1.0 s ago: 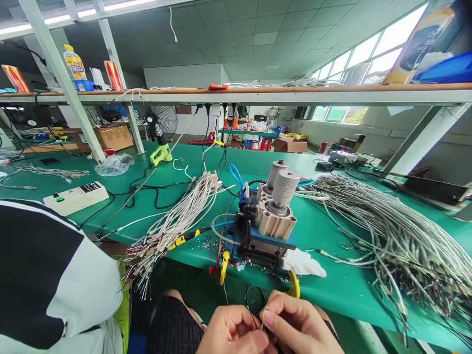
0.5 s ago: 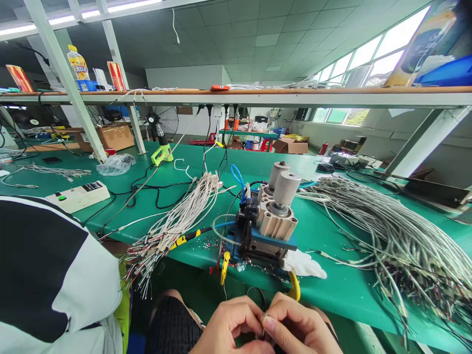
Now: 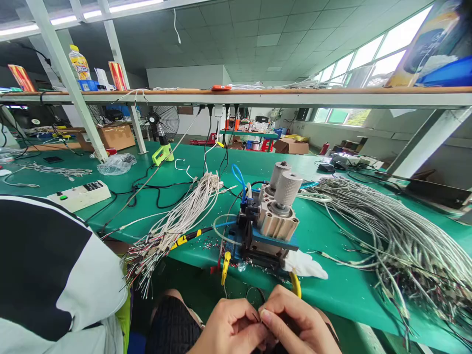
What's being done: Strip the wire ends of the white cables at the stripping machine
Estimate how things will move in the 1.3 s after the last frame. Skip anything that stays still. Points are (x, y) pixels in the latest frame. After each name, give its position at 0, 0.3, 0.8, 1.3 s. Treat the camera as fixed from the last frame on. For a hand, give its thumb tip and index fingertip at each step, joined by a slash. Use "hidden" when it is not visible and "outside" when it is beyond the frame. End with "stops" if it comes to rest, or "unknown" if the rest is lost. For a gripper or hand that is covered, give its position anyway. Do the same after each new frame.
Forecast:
white cable: (261, 325) (259, 324) (259, 327) (260, 313)
left hand: (272, 326)/(263, 338) (267, 327)/(262, 338) (262, 302)/(270, 330) (261, 271)/(270, 294)
right hand: (259, 308)/(264, 327) (257, 302)/(263, 323) (257, 285)/(261, 305) (263, 273)/(256, 280)

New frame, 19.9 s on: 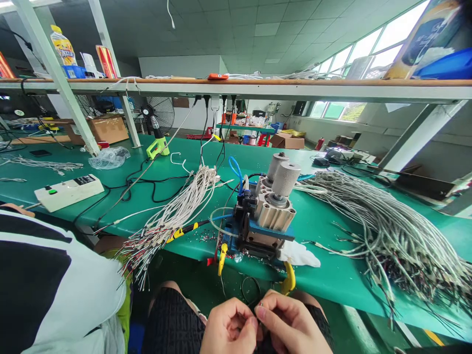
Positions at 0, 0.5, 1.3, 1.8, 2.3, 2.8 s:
white cable: (257, 325) (254, 324) (256, 324) (255, 325) (254, 325) (258, 334)
left hand: (267, 315)/(253, 328) (254, 306)/(254, 324) (257, 308)/(254, 325) (257, 304)/(256, 323) (256, 303)/(257, 324) (258, 338)/(263, 353)
right hand: (255, 305)/(258, 322) (253, 297)/(255, 322) (259, 298)/(256, 317) (256, 303)/(256, 318) (256, 302)/(255, 316) (257, 322)/(266, 333)

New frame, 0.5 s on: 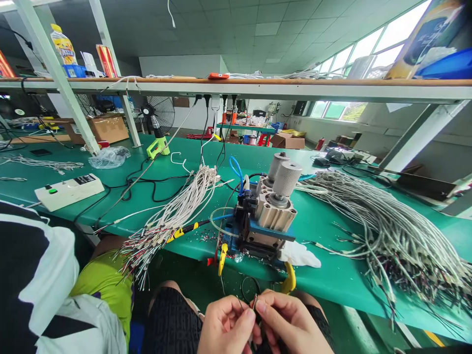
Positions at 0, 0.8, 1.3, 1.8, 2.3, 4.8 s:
white cable: (254, 325) (256, 324) (255, 326) (254, 326) (258, 335) (263, 329)
left hand: (254, 307)/(254, 324) (257, 308)/(254, 326) (258, 304)/(256, 323) (256, 304)/(257, 324) (258, 338)/(263, 353) (263, 328)/(261, 352)
right hand: (253, 297)/(255, 322) (259, 299)/(256, 317) (256, 303)/(256, 318) (257, 302)/(255, 316) (257, 322)/(266, 334) unknown

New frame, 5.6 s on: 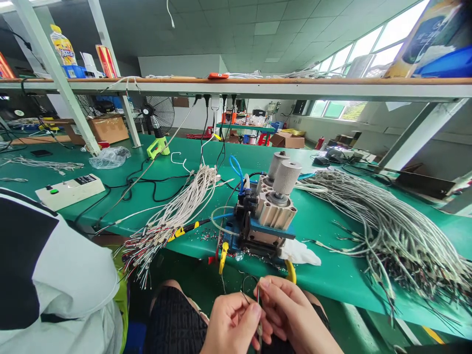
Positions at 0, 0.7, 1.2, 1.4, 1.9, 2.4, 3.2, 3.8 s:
white cable: (260, 326) (255, 327) (254, 322) (255, 311) (257, 300) (255, 298) stops
left hand: (262, 300)/(265, 324) (258, 297)/(262, 325) (260, 293)/(265, 323) (260, 277)/(266, 307) (257, 248)/(259, 263) (256, 245)/(256, 260) stops
right hand: (259, 277)/(264, 303) (253, 288)/(255, 314) (254, 281)/(256, 302) (256, 271)/(251, 287) (258, 264)/(258, 253) (254, 259)/(252, 250) stops

